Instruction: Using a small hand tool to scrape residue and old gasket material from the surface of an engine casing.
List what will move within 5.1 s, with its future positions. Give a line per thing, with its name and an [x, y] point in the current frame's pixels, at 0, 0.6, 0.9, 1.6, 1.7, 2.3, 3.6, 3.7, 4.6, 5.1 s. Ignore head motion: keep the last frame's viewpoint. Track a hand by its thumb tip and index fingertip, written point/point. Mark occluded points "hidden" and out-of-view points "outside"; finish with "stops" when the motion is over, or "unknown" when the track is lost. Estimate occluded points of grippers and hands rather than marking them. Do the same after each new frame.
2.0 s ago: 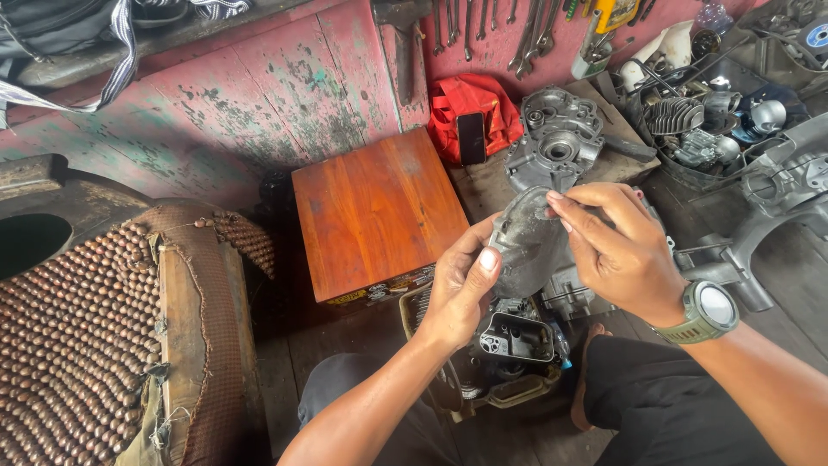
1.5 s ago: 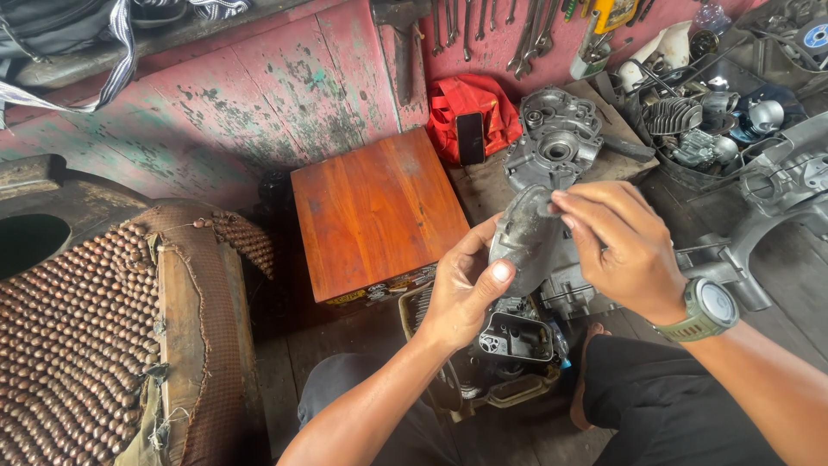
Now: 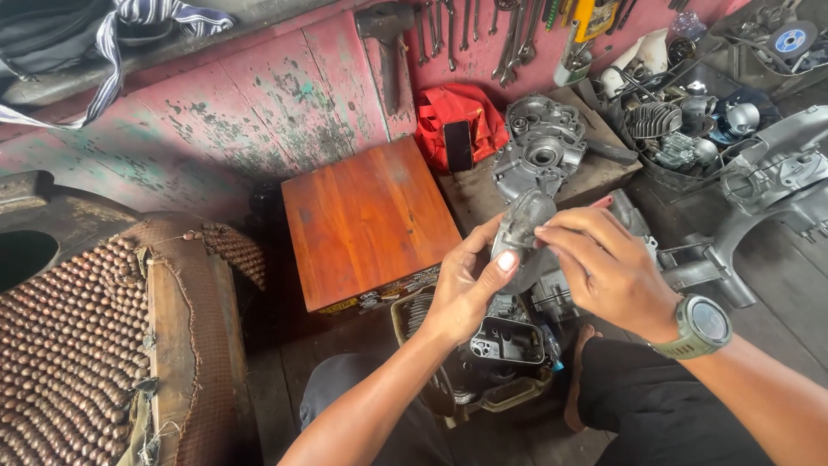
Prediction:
round grey metal engine cover: [524, 236] [538, 238] [542, 230] [530, 248] [532, 245] [530, 231] [537, 253] [545, 252] [524, 255] [523, 259]
red-handled scraper knife: [593, 208] hidden hidden [607, 211] [631, 191] [612, 211] [604, 195] [624, 188] [596, 203] [592, 201]
left hand: [513, 254]/[515, 210] [549, 271]/[541, 219] [557, 267]/[528, 208] [485, 229]/[504, 213] [481, 227]/[501, 212] [443, 211]/[480, 204] [545, 282]/[542, 231] [535, 286]/[540, 237] [545, 272]/[520, 237] [549, 276]/[524, 240]
right hand: [554, 236]/[540, 230] [572, 236]/[565, 221] [575, 232]/[571, 215] [569, 234]/[546, 230] [581, 216]/[562, 212] [597, 203]/[591, 187] [573, 230]/[554, 225] [576, 227]/[557, 220] [547, 241]/[537, 243] [548, 243]/[536, 247]

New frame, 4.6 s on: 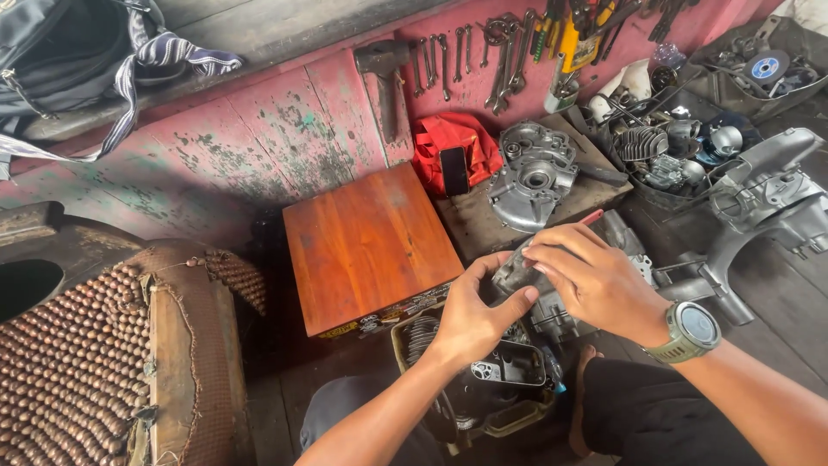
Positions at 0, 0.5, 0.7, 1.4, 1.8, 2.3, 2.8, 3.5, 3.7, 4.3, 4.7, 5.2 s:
red-handled scraper knife: [582, 223] [579, 220] [581, 218] [582, 219] [583, 217] [579, 215] [590, 212] [574, 221] [578, 218] [574, 220] [601, 201] [592, 206]
right hand: [537, 259]/[529, 261] [539, 261]/[528, 265] [543, 256]/[531, 261] [542, 257]/[531, 261] [541, 256]/[530, 260] [541, 256]/[529, 260] [552, 252]/[539, 258] [553, 257]/[539, 269] [556, 254]/[540, 264] [550, 258]/[537, 269] [561, 239]/[551, 246] [555, 244]/[544, 252]

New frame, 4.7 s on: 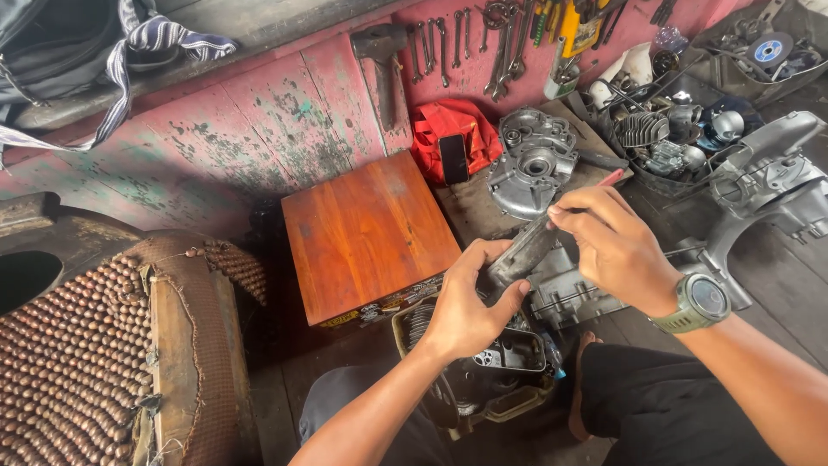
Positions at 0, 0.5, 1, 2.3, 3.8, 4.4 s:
red-handled scraper knife: [602, 185] [593, 190] [581, 203] [583, 203] [590, 202] [591, 200]
left hand: [528, 282]/[517, 251] [525, 282]/[515, 250] [528, 282]/[518, 252] [545, 297]/[515, 261] stops
right hand: [561, 224]/[551, 232] [556, 229]/[545, 238] [552, 235]/[542, 244] [555, 244]/[540, 251] [564, 239]/[550, 253] [564, 237]/[548, 247]

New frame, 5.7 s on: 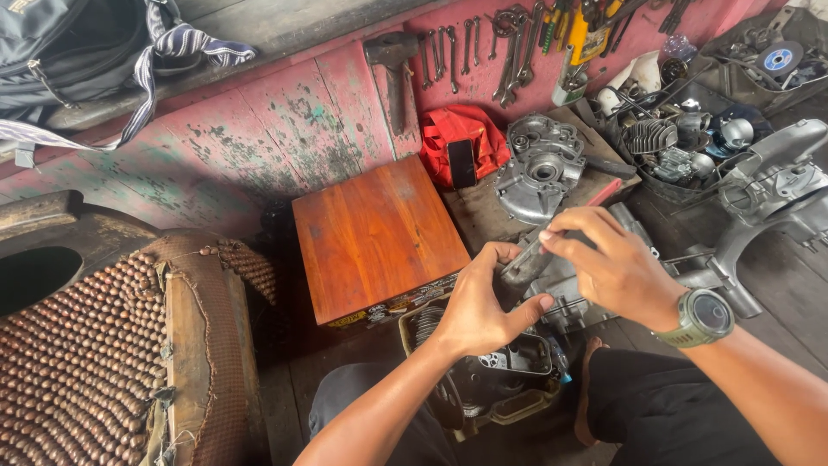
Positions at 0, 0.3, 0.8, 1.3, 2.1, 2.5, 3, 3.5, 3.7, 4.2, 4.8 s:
red-handled scraper knife: [595, 202] [598, 200] [586, 211] [590, 206] [589, 203] [580, 211] [596, 203] [606, 193] [592, 205] [595, 204] [607, 195]
right hand: [567, 242]/[551, 250] [570, 240]/[553, 249] [566, 248]/[546, 260] [566, 241]/[547, 252] [551, 243]/[543, 250] [554, 247]/[544, 257] [565, 243]/[548, 253] [572, 236]/[556, 243] [569, 244]/[549, 252] [567, 239]/[556, 245] [573, 227]/[563, 233]

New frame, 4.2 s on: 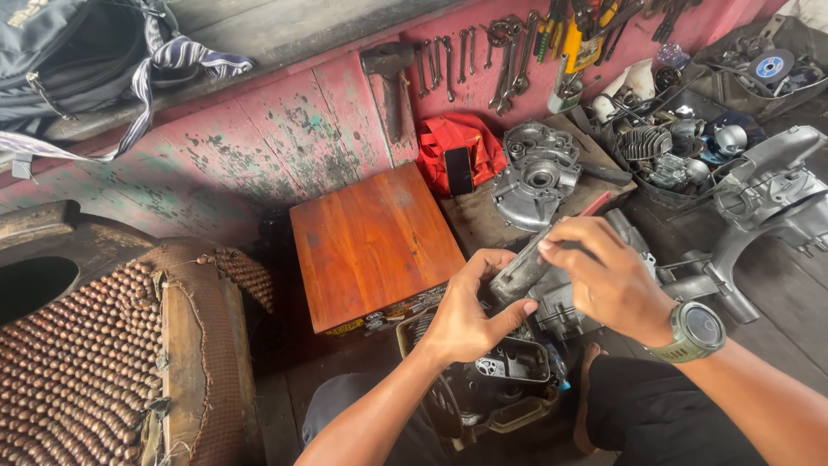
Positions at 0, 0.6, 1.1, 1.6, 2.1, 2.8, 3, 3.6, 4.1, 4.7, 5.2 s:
round grey metal engine cover: [520, 273] [523, 271] [524, 268] [525, 264] [526, 262] [530, 261] [531, 262] [532, 262] [531, 263] [529, 261] [536, 257]
red-handled scraper knife: [587, 212] [599, 203] [601, 200] [601, 199] [600, 200] [617, 193] [620, 194] [621, 196] [621, 197] [642, 198] [618, 198]
left hand: [533, 302]/[518, 263] [533, 303]/[519, 265] [529, 299]/[519, 267] [519, 284]/[515, 267] [517, 285]/[514, 268] [517, 286]/[513, 269] [518, 288]/[514, 268] [517, 291]/[513, 270] [515, 291]/[512, 270] stops
right hand: [560, 247]/[549, 252] [566, 235]/[555, 241] [570, 236]/[557, 227] [570, 235]/[558, 225] [571, 236]/[564, 230] [578, 230]/[570, 227] [573, 231]/[573, 232] [575, 228]/[567, 232] [573, 231]/[567, 237] [587, 213]/[583, 220] [621, 203]/[615, 194]

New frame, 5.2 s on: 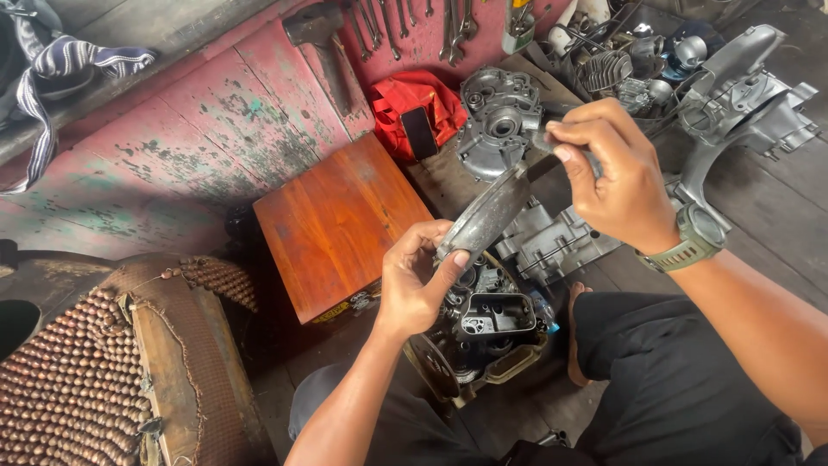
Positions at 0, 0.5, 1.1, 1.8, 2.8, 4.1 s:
round grey metal engine cover: [486, 216] [482, 216] [477, 228] [476, 235] [473, 242] [473, 252]
red-handled scraper knife: [559, 140] [590, 139] [561, 145] [544, 154] [517, 171] [511, 185]
left hand: [464, 253]/[459, 236] [463, 249]/[458, 231] [468, 252]/[461, 225] [448, 226]/[468, 219] [447, 222]/[473, 225] [453, 220]/[482, 234]
right hand: [562, 145]/[556, 136] [529, 172]/[523, 173] [516, 193]/[504, 204] [504, 207]/[493, 218] [496, 227]/[483, 237] [506, 228]/[477, 243]

